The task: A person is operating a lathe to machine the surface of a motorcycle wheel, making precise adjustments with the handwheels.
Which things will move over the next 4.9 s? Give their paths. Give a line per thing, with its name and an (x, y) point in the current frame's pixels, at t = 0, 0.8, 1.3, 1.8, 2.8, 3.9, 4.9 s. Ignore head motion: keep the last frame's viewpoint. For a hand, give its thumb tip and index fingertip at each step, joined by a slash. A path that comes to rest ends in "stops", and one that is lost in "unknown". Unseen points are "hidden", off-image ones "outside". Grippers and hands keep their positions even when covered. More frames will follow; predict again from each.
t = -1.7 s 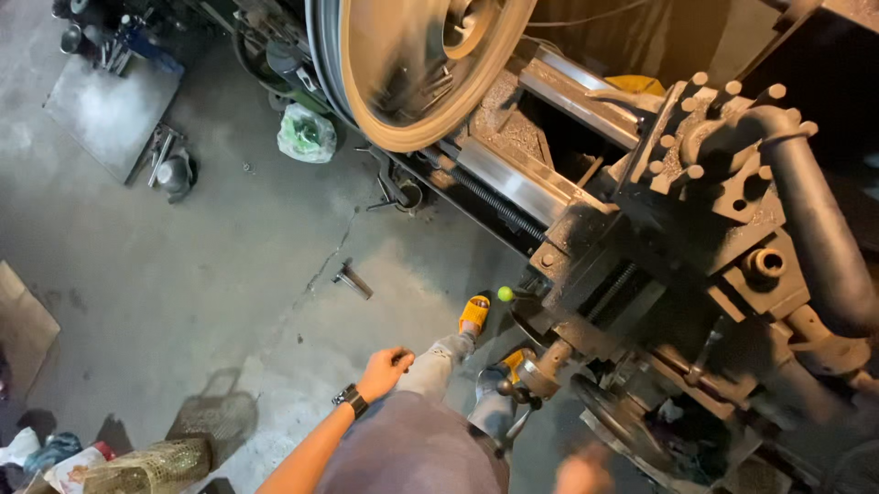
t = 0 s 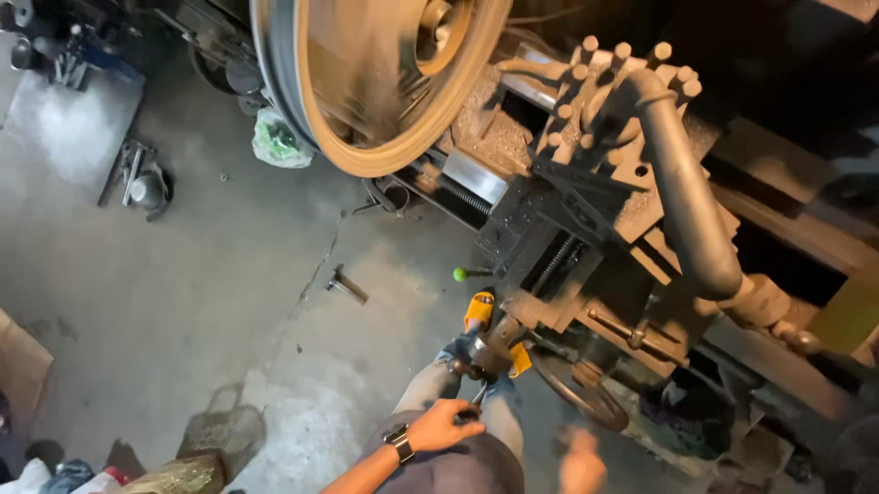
large spoked carriage handwheel: (578, 388) (555, 378) (540, 364) stops
cross-slide crank handle with dial: (481, 365) (454, 368) (448, 349) (443, 353) (453, 346) (455, 337) (458, 327)
left hand: (485, 434)/(482, 424) (460, 383)/(452, 388) (436, 347)/(446, 373) (465, 378)/(464, 383) (442, 351)/(457, 333) (444, 358)/(435, 339) (443, 362)/(439, 346)
right hand: (555, 419)/(545, 437) (515, 380)/(512, 380) (496, 342)/(498, 353) (557, 382)/(567, 388) (581, 380)/(588, 393) (576, 381)/(583, 385) (544, 388)/(561, 400)

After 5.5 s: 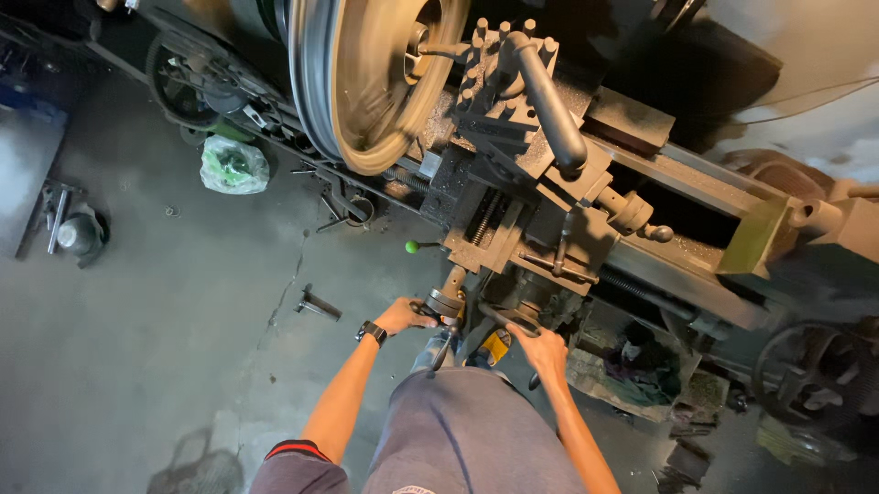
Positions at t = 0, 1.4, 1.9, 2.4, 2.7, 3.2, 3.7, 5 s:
left hand: (441, 331)/(435, 320) (445, 332)/(427, 301) (444, 332)/(435, 320) (443, 330)/(435, 321) (448, 331)/(430, 325) (449, 332)/(430, 325) (449, 332)/(431, 323) (449, 315)/(458, 326)
right hand: (508, 332)/(535, 341) (534, 345)/(544, 350) (515, 335)/(536, 347) (500, 330)/(525, 355) (500, 331)/(527, 352) (501, 330)/(527, 350) (498, 326)/(526, 347) (541, 348)/(544, 345)

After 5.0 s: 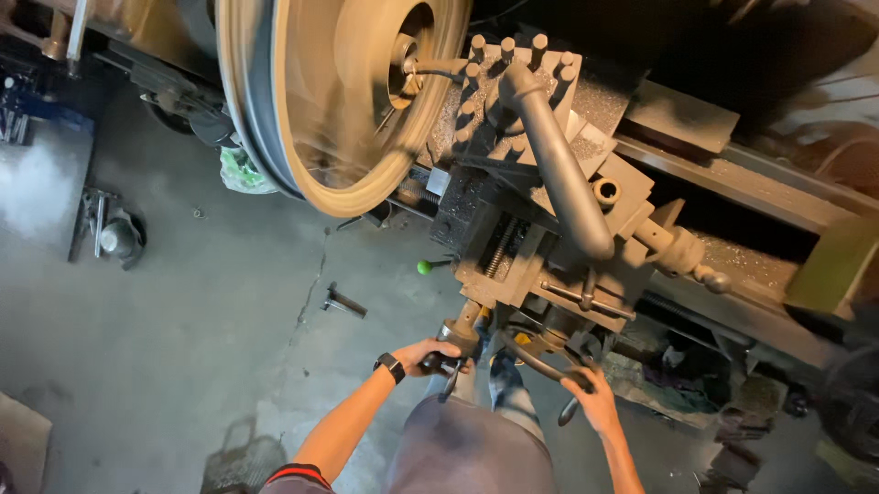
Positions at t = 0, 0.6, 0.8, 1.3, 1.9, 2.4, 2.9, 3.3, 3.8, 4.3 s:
left hand: (460, 358)/(471, 366) (465, 360)/(470, 352) (466, 361)/(469, 356) (466, 361)/(471, 354) (466, 362)/(469, 355) (466, 361)/(467, 356) (470, 361)/(471, 353) (469, 362)/(473, 348) (469, 362)/(469, 354) (465, 354)/(461, 343)
right hand: (566, 385)/(570, 378) (550, 379)/(559, 383) (547, 377)/(558, 381) (544, 375)/(555, 382) (541, 373)/(552, 383) (587, 364)/(590, 352) (549, 379)/(565, 363) (542, 375)/(564, 362) (541, 374)/(564, 363) (591, 362)/(596, 363)

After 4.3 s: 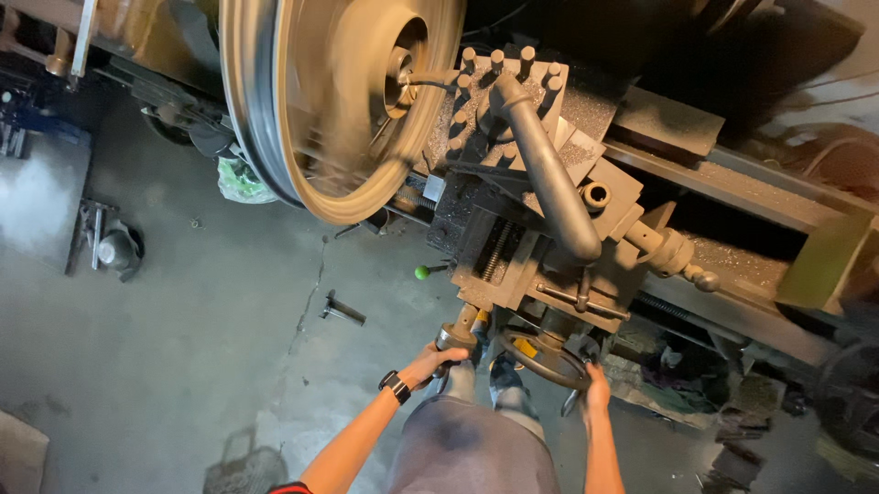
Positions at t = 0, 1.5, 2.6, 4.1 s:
left hand: (462, 357)/(458, 347) (428, 352)/(468, 362) (446, 372)/(461, 358) (452, 371)/(428, 361)
right hand: (588, 363)/(593, 364) (560, 387)/(572, 381) (540, 379)/(562, 387) (582, 361)/(578, 360)

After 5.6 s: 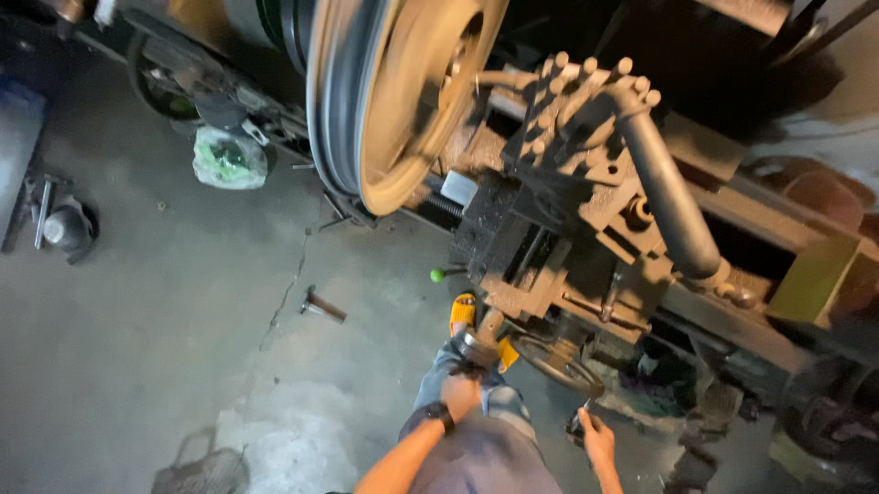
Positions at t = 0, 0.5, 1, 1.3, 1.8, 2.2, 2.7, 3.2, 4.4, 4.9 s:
metal T-handle wrench: (606, 310) (606, 310) (641, 345) (756, 275) (713, 149) (738, 141) (713, 367) (617, 315) (611, 310) (611, 310)
left hand: (485, 385)/(481, 384) (460, 350)/(472, 353) (512, 376)/(493, 367) (499, 372)/(493, 371) (496, 370)/(485, 364) (513, 371)/(490, 349) (488, 375)/(453, 342) (484, 388)/(476, 375) (474, 386)/(476, 391) (493, 393)/(478, 406)
right hand: (582, 411)/(579, 423) (623, 372)/(633, 359) (647, 368)/(652, 357) (766, 293)/(761, 291) (724, 153)/(718, 162) (746, 162)/(748, 157) (692, 397)/(690, 386) (611, 321)/(606, 316) (606, 467)/(608, 467) (603, 446)/(604, 444)

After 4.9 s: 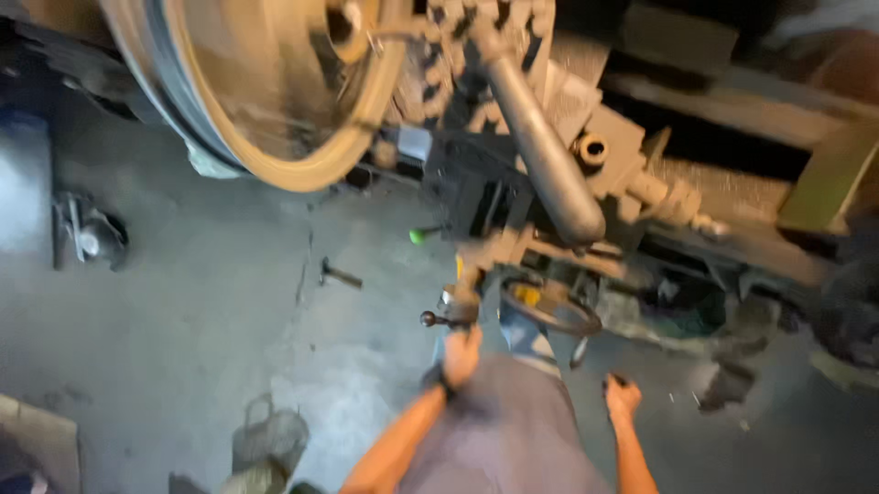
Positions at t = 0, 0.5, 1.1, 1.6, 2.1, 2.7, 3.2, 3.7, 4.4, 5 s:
metal T-handle wrench: (582, 251) (582, 251) (582, 251) (582, 251) (582, 251) (582, 251) (582, 251) (582, 251) (707, 297) (657, 66)
left hand: (477, 343)/(462, 357) (474, 351)/(464, 365) (468, 350)/(450, 370) (441, 334)/(455, 321) (442, 339)/(435, 336) (448, 327)/(453, 312) (462, 323)/(432, 305) (472, 342)/(431, 300) (476, 345)/(433, 300) (470, 342)/(434, 300)
right hand: (607, 380)/(608, 379) (602, 353)/(608, 359) (593, 347)/(578, 359) (500, 315)/(490, 342) (566, 354)/(553, 363) (493, 319)/(500, 342) (512, 318)/(526, 315) (656, 333)/(658, 335) (694, 313)/(700, 303) (662, 93)/(661, 82)

